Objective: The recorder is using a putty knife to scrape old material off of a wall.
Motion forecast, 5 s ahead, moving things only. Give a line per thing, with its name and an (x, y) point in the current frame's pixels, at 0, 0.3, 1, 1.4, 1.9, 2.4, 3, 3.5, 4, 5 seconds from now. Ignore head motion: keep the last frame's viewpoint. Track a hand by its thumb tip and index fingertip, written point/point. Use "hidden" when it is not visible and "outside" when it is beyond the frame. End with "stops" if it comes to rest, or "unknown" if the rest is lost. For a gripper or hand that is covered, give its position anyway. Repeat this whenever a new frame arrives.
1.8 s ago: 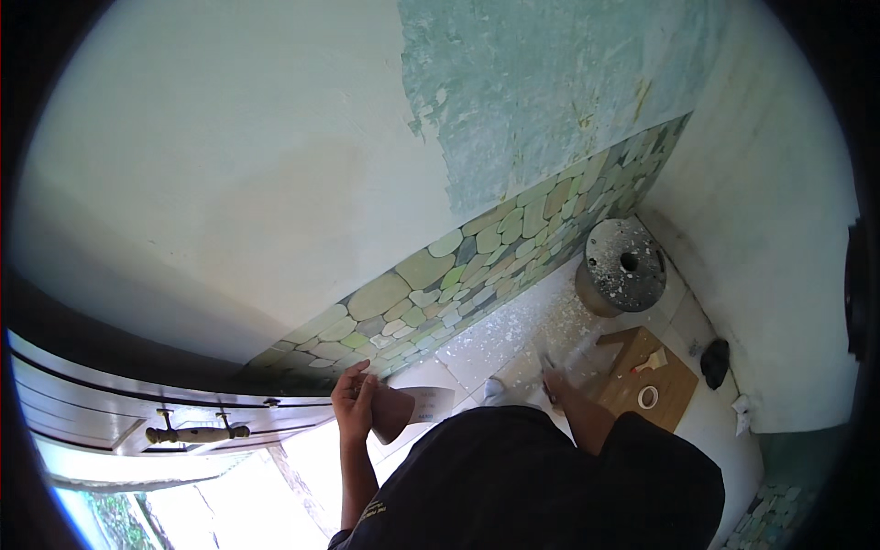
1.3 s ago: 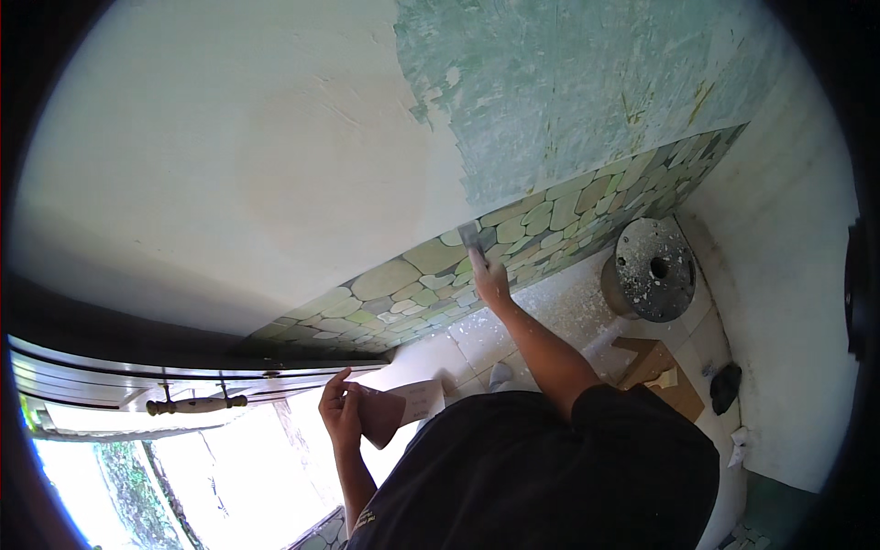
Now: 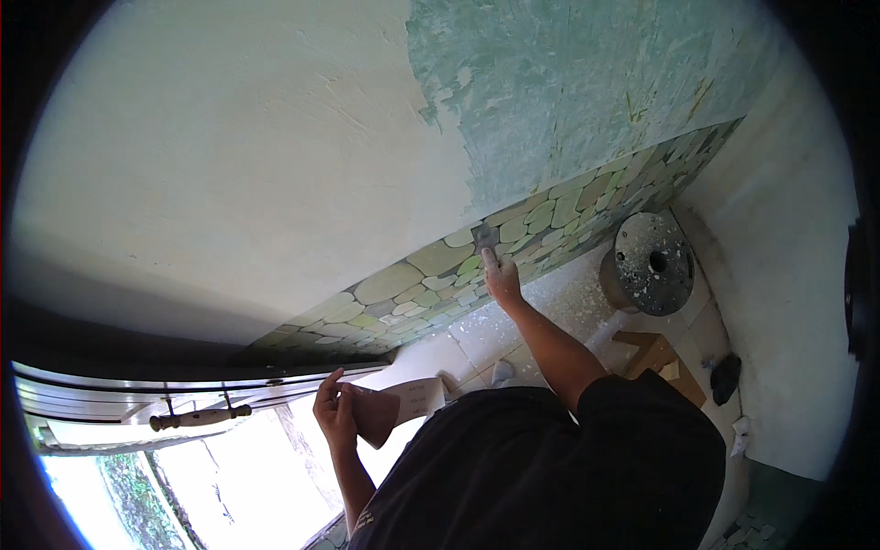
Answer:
putty knife with black and yellow handle: (490, 253) (482, 235) (479, 222) (482, 216) (475, 202) (478, 196) (490, 204) (486, 203) (489, 176) (490, 261)
reddish-brown sandpaper strip: (390, 408) (393, 407) (393, 405) (393, 406) (389, 403) (380, 397) (366, 382) (360, 375) (359, 378) (356, 387)
left hand: (348, 386)/(341, 371) (350, 384)/(342, 369) (350, 380)/(343, 365) (349, 381)/(342, 366) (349, 376)/(342, 361) (343, 365)/(338, 350) (331, 348)/(329, 331) (326, 340)/(324, 323) (325, 341)/(323, 325) (320, 353)/(316, 337)
right hand: (483, 250)/(490, 273) (479, 232)/(482, 256) (475, 217)/(480, 245) (478, 213)/(483, 240) (472, 196)/(477, 226) (475, 190)/(478, 224) (487, 199)/(491, 233) (482, 200)/(488, 233) (483, 167)/(489, 203) (488, 257)/(490, 289)

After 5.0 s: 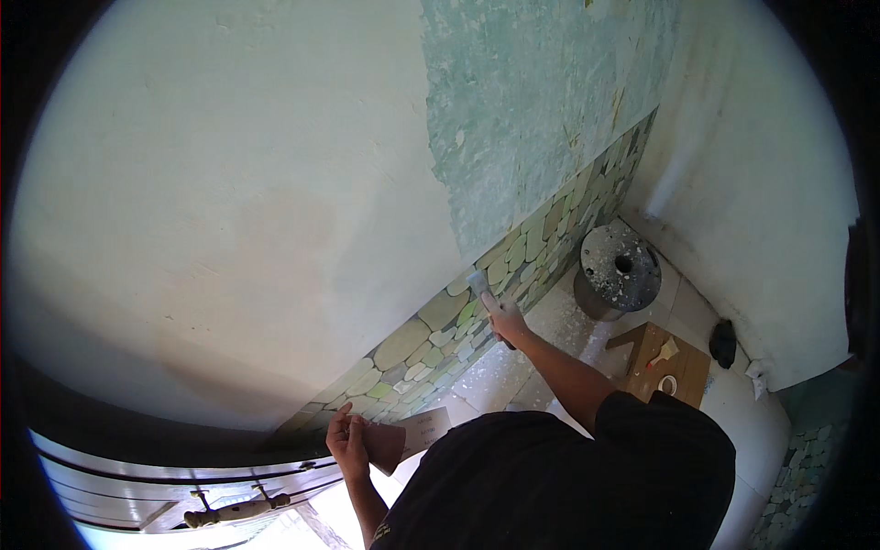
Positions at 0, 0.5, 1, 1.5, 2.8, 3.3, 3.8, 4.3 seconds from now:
putty knife with black and yellow handle: (488, 298) (472, 290) (473, 295) (479, 297) (477, 291) (469, 276) (461, 261) (460, 259)
left hand: (357, 418)/(349, 404) (353, 427)/(345, 415) (353, 435)/(343, 423) (358, 430)/(348, 418) stops
right hand: (486, 295)/(494, 323) (470, 286)/(476, 310) (471, 291)/(478, 315) (474, 293)/(481, 315) (470, 286)/(478, 310) (464, 272)/(473, 294) (459, 259)/(465, 285) (460, 254)/(464, 282)

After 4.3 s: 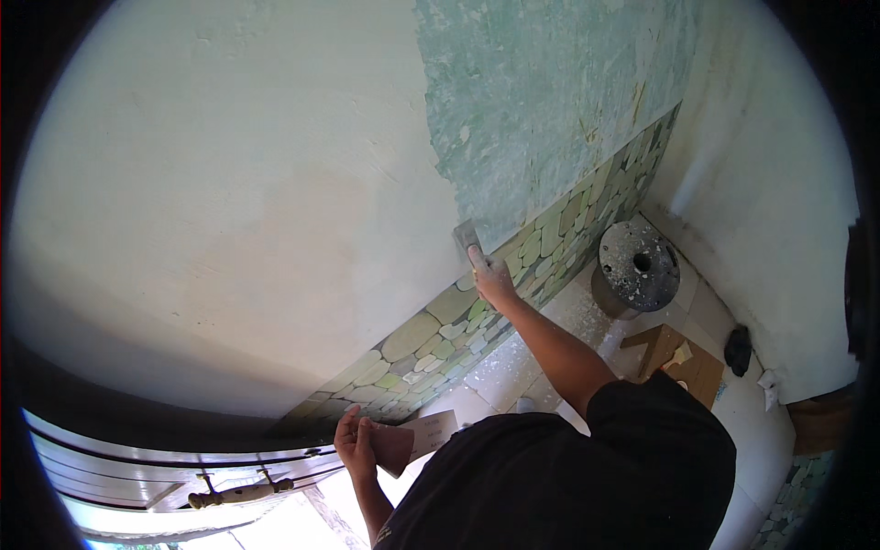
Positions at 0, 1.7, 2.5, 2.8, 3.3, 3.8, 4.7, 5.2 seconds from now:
putty knife with black and yellow handle: (474, 253) (478, 240) (485, 217) (491, 230) (476, 231) (472, 225) (478, 222) (490, 159)
right hand: (474, 249)/(477, 277) (478, 238)/(486, 268) (482, 215)/(493, 245) (484, 219)/(496, 250) (471, 222)/(482, 256) (468, 220)/(478, 253) (472, 219)/(483, 250) (488, 153)/(495, 190)

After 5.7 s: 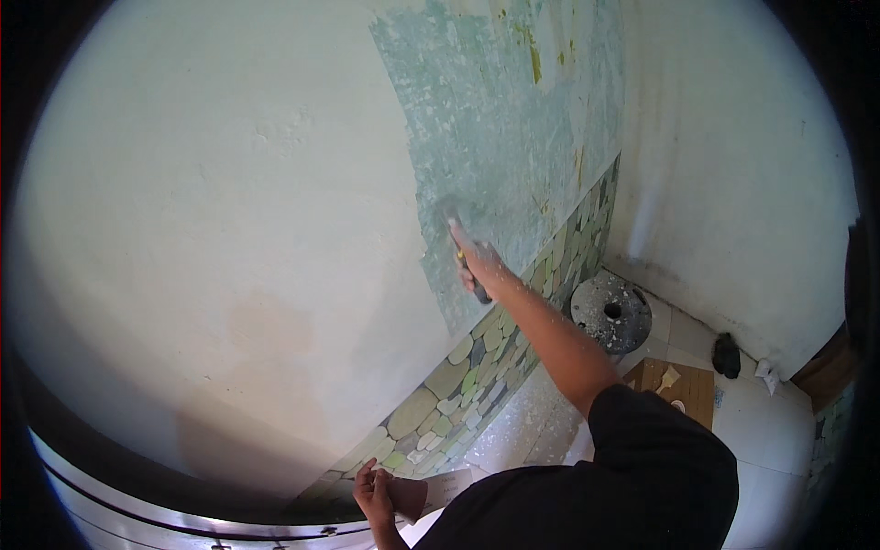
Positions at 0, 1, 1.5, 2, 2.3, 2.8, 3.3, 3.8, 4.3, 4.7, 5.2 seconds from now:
putty knife with black and yellow handle: (458, 238) (582, 440) (643, 420) (628, 407) (621, 386) (563, 349) (528, 355) (480, 329) (464, 335) (476, 389) (487, 401)
reddish-brown sandpaper strip: (424, 495) (443, 452) (515, 420) (557, 398) (569, 386) (591, 405) (569, 406) (555, 365) (586, 288) (621, 92) (570, 101)
left hand: (381, 471)/(374, 460) (427, 432)/(422, 418) (509, 409)/(488, 400) (544, 386)/(534, 377) (551, 391)/(552, 380) (575, 371)/(561, 362) (553, 370)/(543, 363) (520, 330)/(516, 328) (488, 311)/(483, 305) (491, 368)/(481, 367) (498, 375)/(495, 383)
right hand: (457, 229)/(468, 267) (579, 454)/(582, 451) (602, 406)/(605, 406) (620, 411)/(622, 415) (614, 384)/(616, 390) (567, 354)/(561, 353) (538, 363)/(531, 355) (579, 380)/(559, 381) (598, 266)/(587, 260) (609, 85)/(605, 74) (518, 91)/(527, 67)

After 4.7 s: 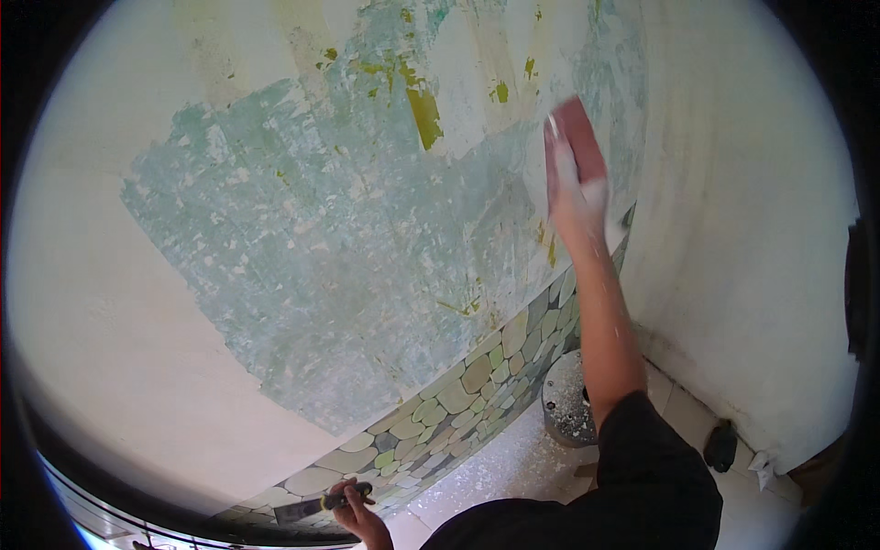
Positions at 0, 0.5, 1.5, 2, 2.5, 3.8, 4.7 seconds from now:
putty knife with black and yellow handle: (325, 503) (330, 517) (338, 510) (340, 502) (351, 497) (356, 501) (356, 514)
reddish-brown sandpaper strip: (577, 154) (502, 169) (493, 166) (505, 159) (513, 156) (495, 221) (518, 140)
left hand: (345, 489)/(341, 483) (351, 498)/(351, 501) (360, 494)/(366, 499) (362, 485)/(365, 486) (376, 480)/(375, 484) (385, 485)/(381, 489) (378, 500)/(373, 502)
right hand: (552, 145)/(554, 120) (411, 163)/(429, 121) (402, 158)/(425, 113) (411, 156)/(430, 114) (417, 153)/(433, 112) (462, 149)/(461, 125) (451, 104)/(456, 75)

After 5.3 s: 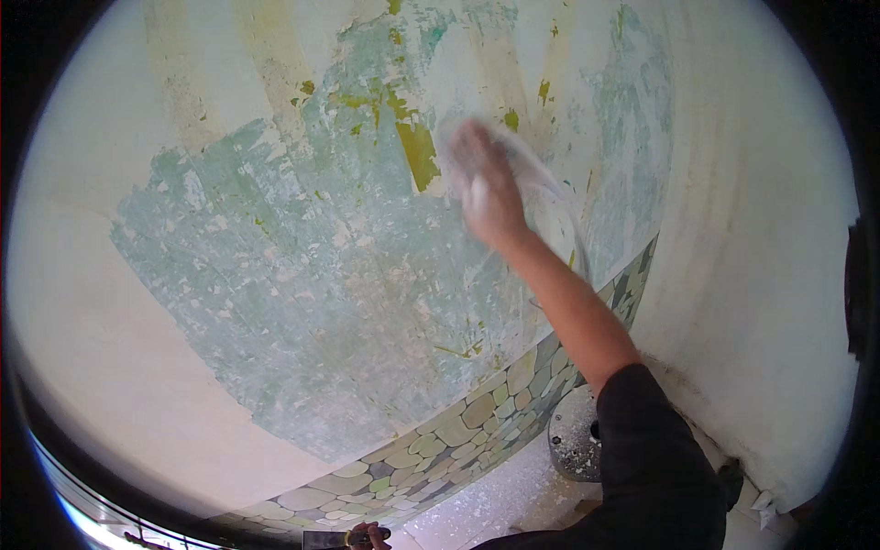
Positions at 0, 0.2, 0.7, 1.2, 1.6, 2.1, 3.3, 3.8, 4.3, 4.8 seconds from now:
putty knife with black and yellow handle: (346, 539) (348, 541) (353, 535) (352, 542) (358, 541) (403, 515) (467, 485) (521, 447) (522, 418) (497, 148)
reddish-brown sandpaper strip: (533, 173) (523, 187) (551, 148) (517, 196) (537, 252) (478, 480) (461, 467) (450, 491) (418, 514) (424, 514)
left hand: (372, 528)/(367, 526) (376, 528)/(372, 527) (380, 524)/(377, 525) (377, 531)/(374, 528) (386, 533)/(385, 531) (426, 527)/(426, 524) (476, 505)/(471, 491) (447, 510)/(441, 494) (410, 522)/(411, 512) (410, 525)/(410, 517)
right hand: (464, 164)/(466, 129) (441, 189)/(445, 149) (440, 154)/(445, 115) (446, 174)/(445, 139) (489, 231)/(482, 203) (488, 453)/(475, 450) (463, 507)/(464, 492) (513, 454)/(513, 450) (521, 421)/(518, 409) (502, 164)/(505, 121)

